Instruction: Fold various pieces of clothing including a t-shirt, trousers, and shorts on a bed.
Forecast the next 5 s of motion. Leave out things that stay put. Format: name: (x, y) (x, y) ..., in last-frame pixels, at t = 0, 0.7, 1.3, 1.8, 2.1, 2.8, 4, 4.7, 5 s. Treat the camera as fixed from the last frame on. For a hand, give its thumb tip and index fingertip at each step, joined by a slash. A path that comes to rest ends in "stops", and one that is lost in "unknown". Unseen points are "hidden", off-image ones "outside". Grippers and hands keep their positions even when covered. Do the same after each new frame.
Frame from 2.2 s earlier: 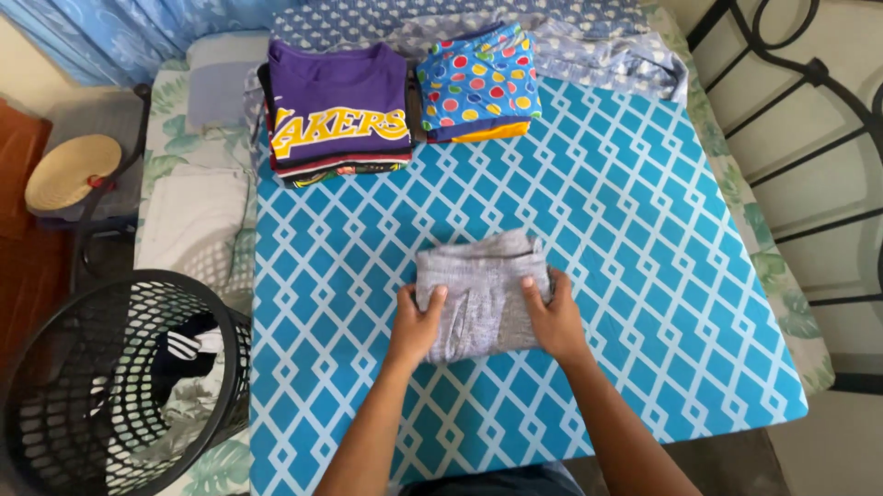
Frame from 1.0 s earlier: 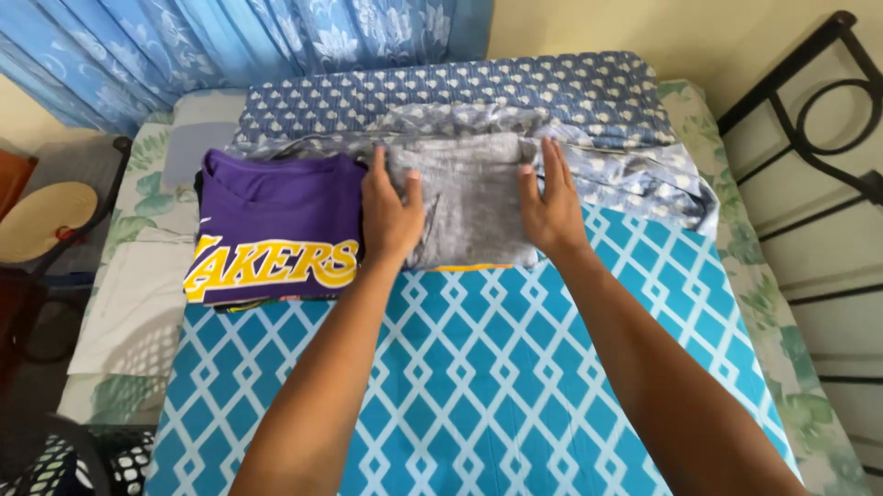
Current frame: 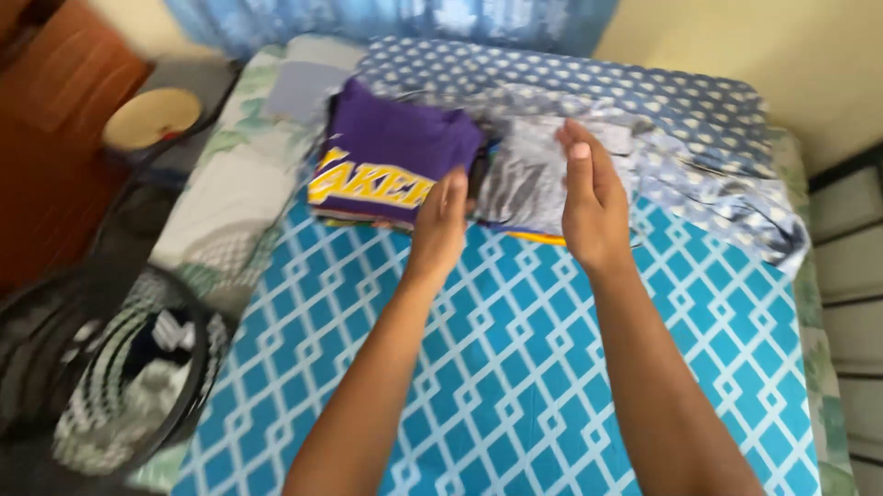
pale green drawstring shorts: (145, 400) (145, 400) (192, 392) (120, 406) (116, 422) outside outside outside outside
left hand: (458, 180)/(466, 171) (23, 466)/(39, 456) (164, 433)/(155, 424) (108, 454)/(102, 419) (99, 468)/(108, 468) outside outside (471, 490)/(464, 448) outside
right hand: (583, 146)/(570, 125) (127, 372)/(131, 368) (116, 390)/(118, 386) (129, 386)/(149, 385) (93, 402)/(90, 386) outside outside outside outside

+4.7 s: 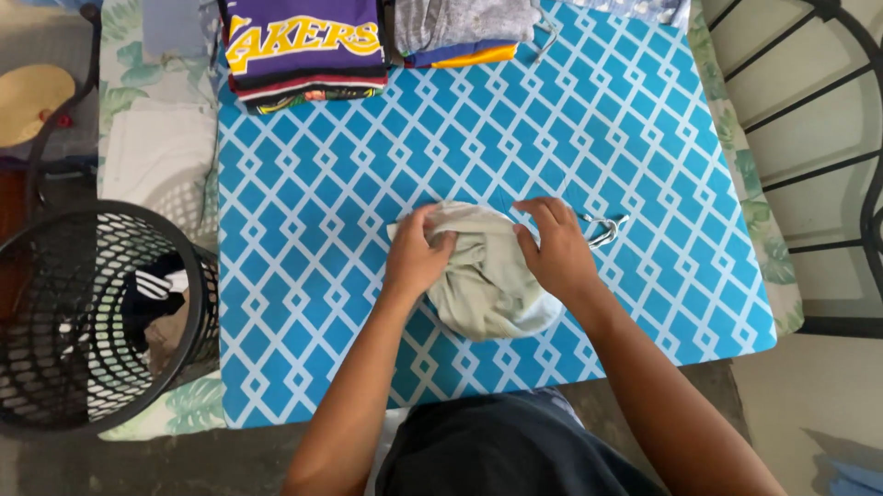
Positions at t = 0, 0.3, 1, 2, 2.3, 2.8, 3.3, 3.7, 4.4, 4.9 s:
pale green drawstring shorts: (483, 273) (482, 267) (504, 263) (497, 247) (494, 241) (502, 231) (480, 235) (481, 226) (494, 237) (495, 213)
left hand: (453, 233)/(437, 205) (488, 279)/(481, 257) (429, 252)/(418, 242) (469, 275)/(467, 268) (496, 281)/(486, 261) (428, 242)/(411, 233) (456, 274)/(459, 281) (406, 244)/(408, 212) (522, 311)/(486, 266) (359, 202)/(353, 176)
right hand: (516, 226)/(516, 207) (497, 286)/(496, 256) (575, 231)/(577, 209) (568, 227)/(566, 208) (524, 281)/(519, 263) (598, 254)/(598, 236) (509, 225)/(509, 191) (566, 178)/(560, 181) (571, 249)/(530, 254) (656, 147)/(644, 129)

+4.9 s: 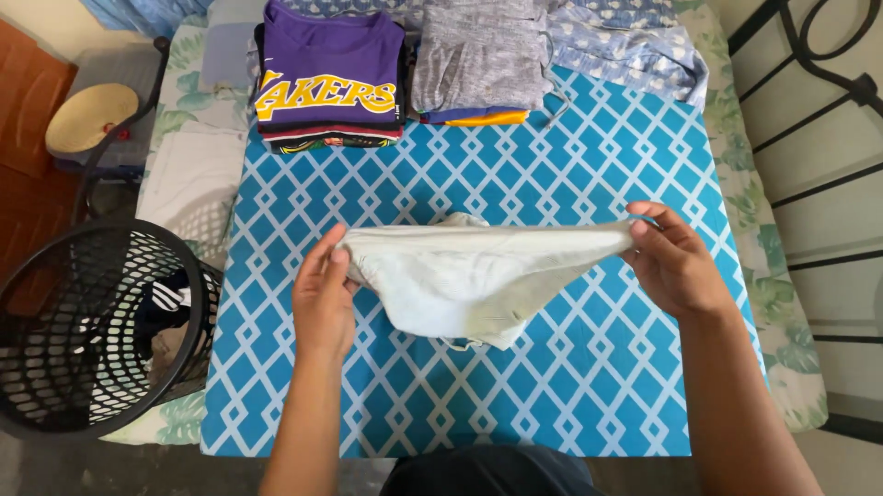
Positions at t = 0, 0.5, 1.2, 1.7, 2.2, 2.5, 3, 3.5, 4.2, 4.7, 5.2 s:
pale green drawstring shorts: (472, 276) (501, 147) (474, 281) (477, 292) (477, 290) (467, 299) (458, 316) (466, 310) (466, 319) (483, 301) (482, 262)
left hand: (340, 254)/(339, 227) (314, 92)/(288, 48) (401, 332)/(381, 326) (399, 368)/(386, 371) (413, 285)/(380, 270) (359, 307)/(355, 303) (381, 265)/(354, 267) (357, 280)/(357, 268) (365, 304)/(359, 287) (373, 271)/(370, 261) (406, 187)/(385, 176)
right hand: (639, 226)/(629, 206) (752, 70)/(795, 37) (571, 318)/(575, 305) (581, 343)/(580, 334) (545, 247)/(561, 207) (575, 280)/(560, 273) (491, 242)/(506, 243) (581, 261)/(580, 251) (517, 244)/(519, 242) (640, 186)/(624, 182) (578, 164)/(579, 152)

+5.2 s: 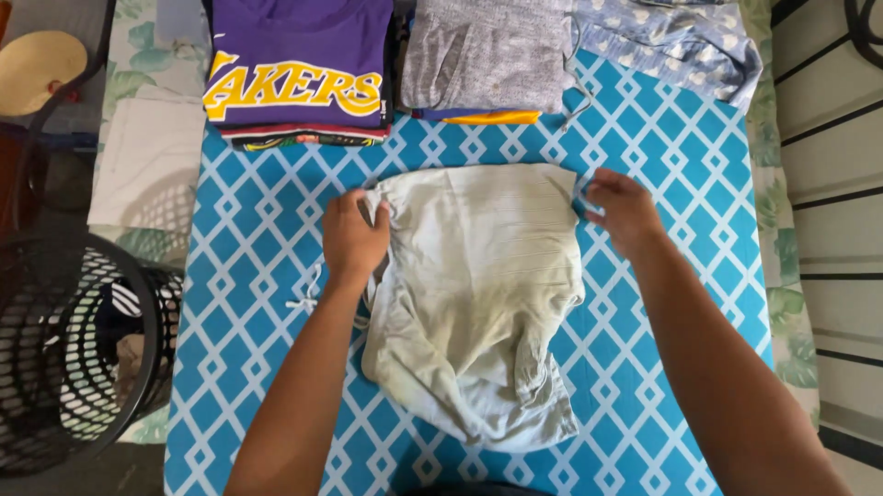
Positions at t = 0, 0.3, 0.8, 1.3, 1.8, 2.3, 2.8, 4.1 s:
pale green drawstring shorts: (472, 296) (473, 291) (469, 279) (464, 302) (460, 314) (457, 325) (449, 346) (466, 301)
left hand: (386, 205)/(361, 191) (380, 202)/(366, 189) (379, 237)/(357, 220) (381, 369)/(356, 358) (352, 379)/(340, 363) (339, 406)/(339, 389) (316, 428)/(316, 415) (389, 180)/(378, 163)
right hand: (593, 185)/(595, 168) (551, 183)/(569, 164) (585, 193)/(595, 178) (513, 390)/(537, 355) (607, 343)/(599, 334) (558, 409)/(569, 386) (585, 447)/(572, 432) (583, 160)/(587, 154)

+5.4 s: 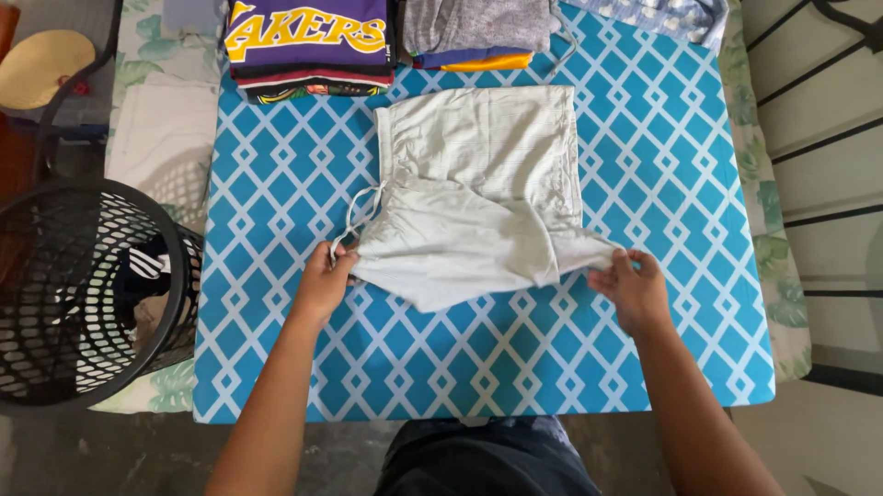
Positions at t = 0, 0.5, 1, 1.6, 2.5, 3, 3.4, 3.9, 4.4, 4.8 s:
pale green drawstring shorts: (477, 204) (476, 203) (468, 210) (476, 200) (459, 222) (476, 188) (496, 155) (479, 169) (463, 208) (459, 212)
left hand: (354, 250)/(347, 257) (372, 259)/(367, 238) (342, 253)/(345, 242) (360, 269)/(352, 247) (332, 303)/(336, 276) (330, 224)/(331, 209) (377, 113)/(368, 103) (399, 168)/(365, 166) (375, 191)/(343, 189) (382, 183)/(385, 159)
right hand: (619, 250)/(618, 253) (531, 266)/(535, 267) (554, 268)/(546, 263) (558, 269)/(539, 256) (526, 364)/(522, 346) (587, 253)/(575, 237) (620, 56)/(614, 54) (562, 140)/(579, 149) (565, 247)/(577, 251) (531, 190)/(533, 173)

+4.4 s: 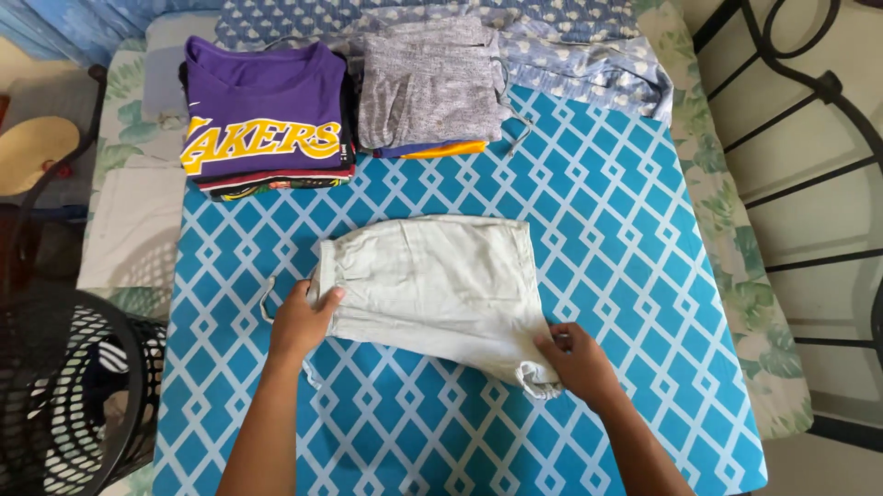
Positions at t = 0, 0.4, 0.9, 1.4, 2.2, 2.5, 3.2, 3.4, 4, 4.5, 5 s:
pale green drawstring shorts: (435, 293) (428, 304) (434, 303) (430, 304) (428, 289) (427, 287) (425, 287) (427, 289) (476, 284) (502, 289) (456, 321)
left hand: (342, 290)/(313, 285) (347, 286)/(349, 262) (389, 290)/(370, 254) (485, 414)/(485, 399) (346, 356)/(357, 335) (467, 371)/(463, 333) (333, 304)/(302, 279) (343, 305)/(309, 282) (483, 284)/(462, 251) (504, 237)/(506, 209) (423, 332)/(395, 302)
right hand: (537, 337)/(551, 336) (495, 288)/(497, 267) (513, 253)/(526, 222) (519, 428)/(508, 384) (514, 310)/(520, 302) (515, 299)/(518, 289) (496, 307)/(498, 276) (538, 296)/(547, 273) (545, 300)/(545, 283) (567, 337)/(569, 318) (503, 322)/(517, 304)

